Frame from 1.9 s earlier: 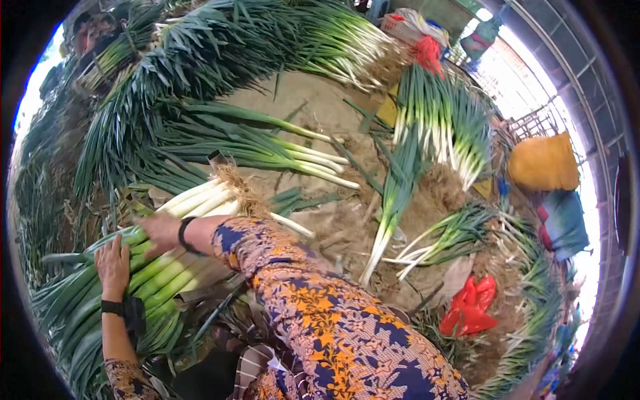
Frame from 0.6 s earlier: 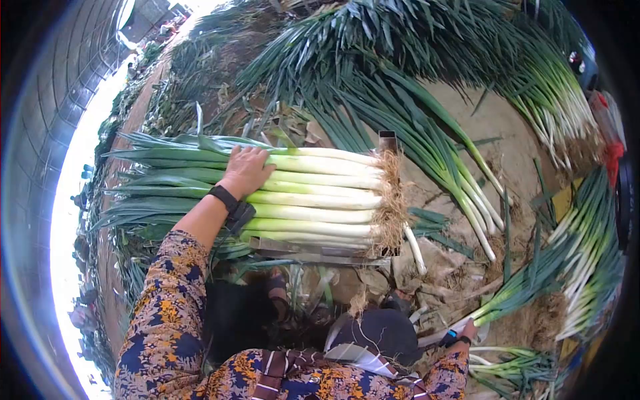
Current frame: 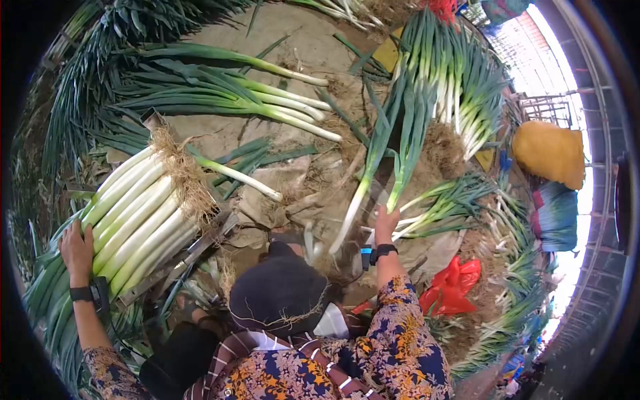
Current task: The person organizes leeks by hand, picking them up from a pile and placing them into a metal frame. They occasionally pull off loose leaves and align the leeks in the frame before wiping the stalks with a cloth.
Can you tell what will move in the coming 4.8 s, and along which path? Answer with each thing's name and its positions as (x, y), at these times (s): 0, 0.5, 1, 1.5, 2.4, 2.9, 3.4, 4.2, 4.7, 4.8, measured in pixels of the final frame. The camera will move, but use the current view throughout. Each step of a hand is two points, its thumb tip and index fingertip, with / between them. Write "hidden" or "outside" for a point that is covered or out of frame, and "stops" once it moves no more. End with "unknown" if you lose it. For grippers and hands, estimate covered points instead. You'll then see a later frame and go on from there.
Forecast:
long leek with a bent leaf: (402, 180) (443, 154) hidden hidden hidden hidden (45, 264) (53, 242) (51, 238) (48, 239)
left hand: (85, 227)/(77, 222) (87, 227)/(79, 224) (91, 228)/(82, 223) (93, 223)/(69, 208) (90, 223)/(84, 220) (90, 225)/(82, 222) (85, 226)/(78, 222) (75, 246)/(75, 244) (69, 255)/(63, 252) (67, 255)/(62, 247)
right hand: (382, 203)/(389, 205) (439, 199)/(449, 196) outside unknown

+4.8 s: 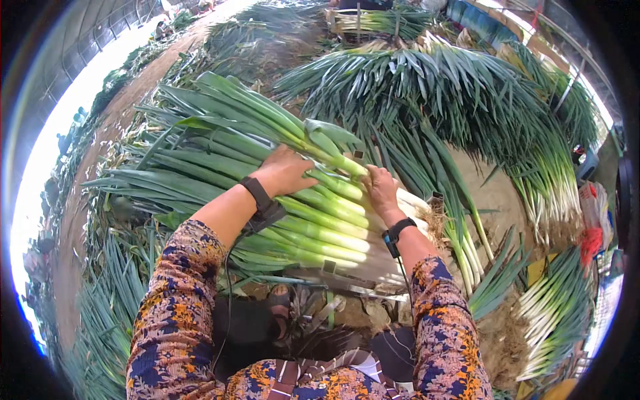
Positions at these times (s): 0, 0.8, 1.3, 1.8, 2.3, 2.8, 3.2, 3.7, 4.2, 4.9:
long leek with a bent leaf: (326, 156) (324, 159) (326, 163) (340, 176) (323, 169) (321, 172) (324, 178) stops
left hand: (313, 181)/(307, 169) (274, 169)/(268, 151) (287, 168)/(280, 158) (332, 160)/(325, 153) (283, 127)/(279, 125) (284, 138)/(288, 139) (289, 140)/(283, 141) (307, 152)/(301, 151) (303, 157)/(302, 148) (308, 160)/(297, 152)
right hand: (360, 177)/(365, 166) (358, 179)/(365, 168) (354, 183)/(362, 177) (355, 185)/(364, 182) (355, 184)/(363, 182) (368, 192)/(371, 185) (389, 205)/(391, 198) (384, 216)/(388, 206) (391, 215)/(405, 198) (402, 221)/(415, 203)

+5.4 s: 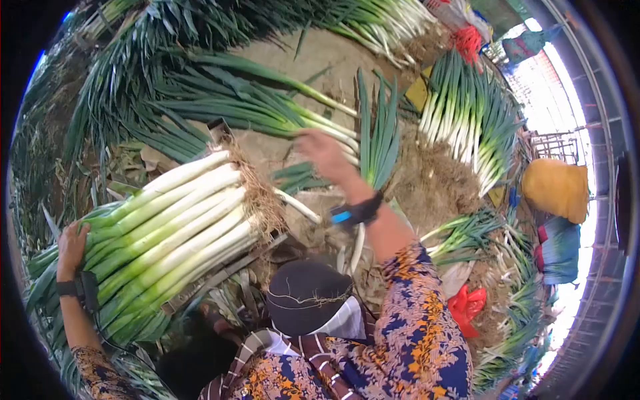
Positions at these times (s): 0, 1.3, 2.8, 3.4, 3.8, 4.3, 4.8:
long leek with straight leaves: (373, 180) hidden (89, 207) (96, 204) (100, 209) (135, 198) (135, 198)
left hand: (84, 226)/(79, 223) (88, 226)/(82, 224) (86, 231)/(84, 234) (87, 225)/(84, 230) (86, 222)/(76, 212) (133, 231)/(112, 198) (139, 226)/(123, 204)
right hand: (300, 146)/(294, 136) (51, 111)/(74, 60) (133, 190)/(134, 175) (134, 188)/(145, 178) (148, 183)/(151, 177) (155, 208)/(156, 175) (156, 212)/(153, 178)

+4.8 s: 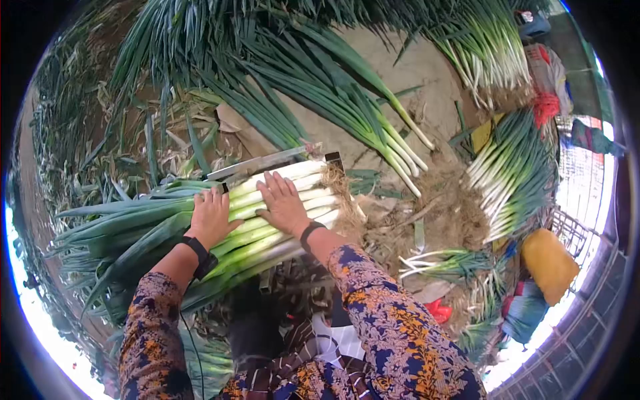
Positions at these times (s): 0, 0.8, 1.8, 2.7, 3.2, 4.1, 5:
left hand: (241, 222)/(221, 195) (239, 220)/(221, 193) (253, 225)/(226, 193) (250, 224)/(225, 193) (249, 225)/(224, 193) (247, 224)/(227, 192) (252, 236)/(235, 211)
right hand: (259, 212)/(259, 182) (326, 186)/(323, 180) (335, 184)/(332, 177) (357, 230)/(361, 219) (363, 218)/(359, 213) (312, 254)/(312, 250) (372, 234)/(374, 224)

